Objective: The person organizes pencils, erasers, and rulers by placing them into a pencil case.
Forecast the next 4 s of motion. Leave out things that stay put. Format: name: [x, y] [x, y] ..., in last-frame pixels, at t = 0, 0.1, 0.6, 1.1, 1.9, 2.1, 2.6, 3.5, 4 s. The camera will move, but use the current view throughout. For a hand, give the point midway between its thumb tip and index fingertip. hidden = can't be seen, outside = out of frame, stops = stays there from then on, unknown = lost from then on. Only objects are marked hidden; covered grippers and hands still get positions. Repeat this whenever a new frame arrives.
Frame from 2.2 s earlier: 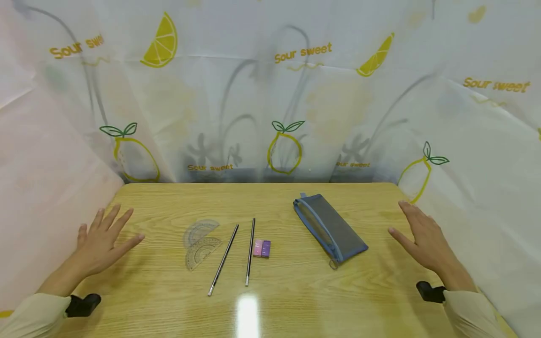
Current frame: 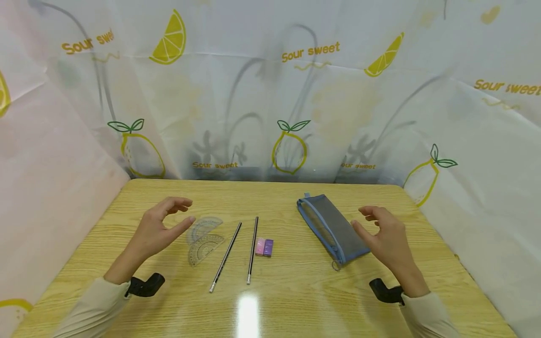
left hand: [186, 212] [191, 213] [212, 215] [223, 223] [240, 234] [241, 235] [244, 238] [250, 242] [253, 244]
right hand: [353, 218] [351, 219] [340, 225] [336, 231] [332, 237] [330, 238] [327, 240] [330, 238] [330, 237]

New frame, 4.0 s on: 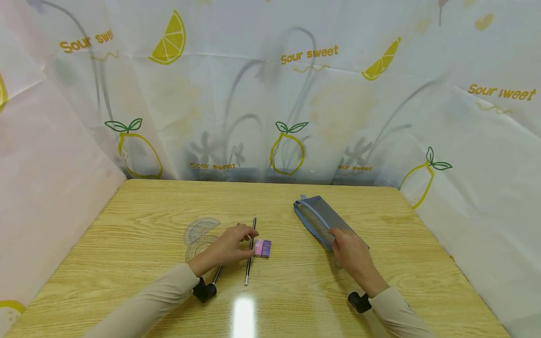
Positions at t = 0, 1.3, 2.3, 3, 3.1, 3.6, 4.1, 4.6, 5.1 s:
pink eraser: [258, 248] [258, 247] [253, 244] [259, 239] [260, 239] [270, 237] [280, 230] [295, 225] [309, 224]
left hand: [251, 245] [255, 248] [250, 246] [255, 240] [257, 240] [267, 238] [278, 232] [292, 227] [305, 226]

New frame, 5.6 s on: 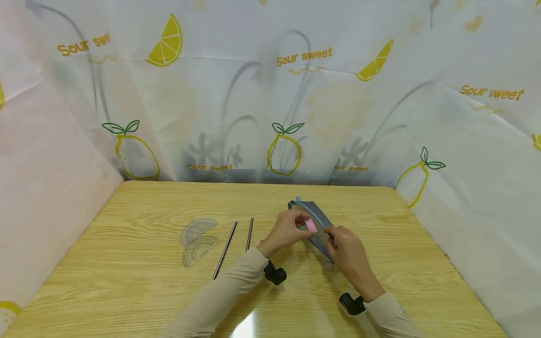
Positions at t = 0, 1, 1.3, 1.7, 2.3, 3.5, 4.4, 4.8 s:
pink eraser: [311, 226] [319, 237] stops
left hand: [309, 228] [317, 240] [316, 242] [315, 244] [316, 241] [299, 232] [278, 230] [274, 231]

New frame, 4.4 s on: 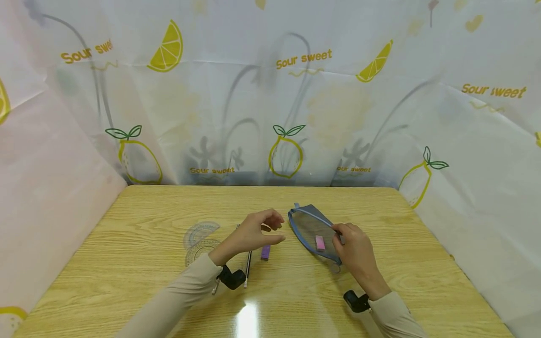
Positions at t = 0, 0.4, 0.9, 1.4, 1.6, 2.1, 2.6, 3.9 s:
left hand: [280, 232] [275, 233] [266, 238] [264, 246] stops

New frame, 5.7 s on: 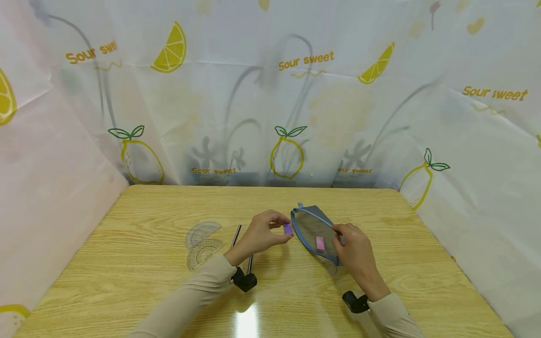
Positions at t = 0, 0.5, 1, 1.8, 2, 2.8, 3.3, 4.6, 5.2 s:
purple eraser: [288, 230] [296, 229] [302, 229] [307, 230] [308, 231] [310, 231] stops
left hand: [286, 231] [293, 231] [300, 231] [305, 232] [306, 233] [308, 233] stops

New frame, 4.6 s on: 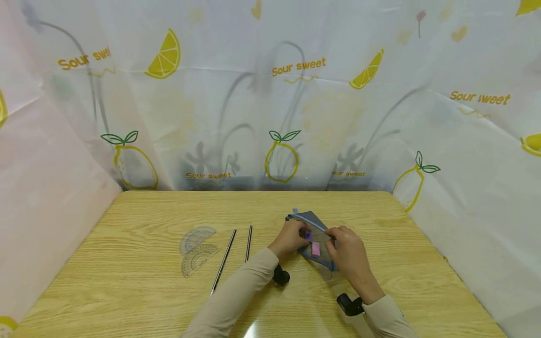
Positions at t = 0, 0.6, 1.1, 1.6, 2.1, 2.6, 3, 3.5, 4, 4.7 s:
left hand: [306, 239] [306, 237] [305, 237] [304, 236] [301, 238] [296, 242] [286, 241] [274, 242] [258, 243] [237, 248]

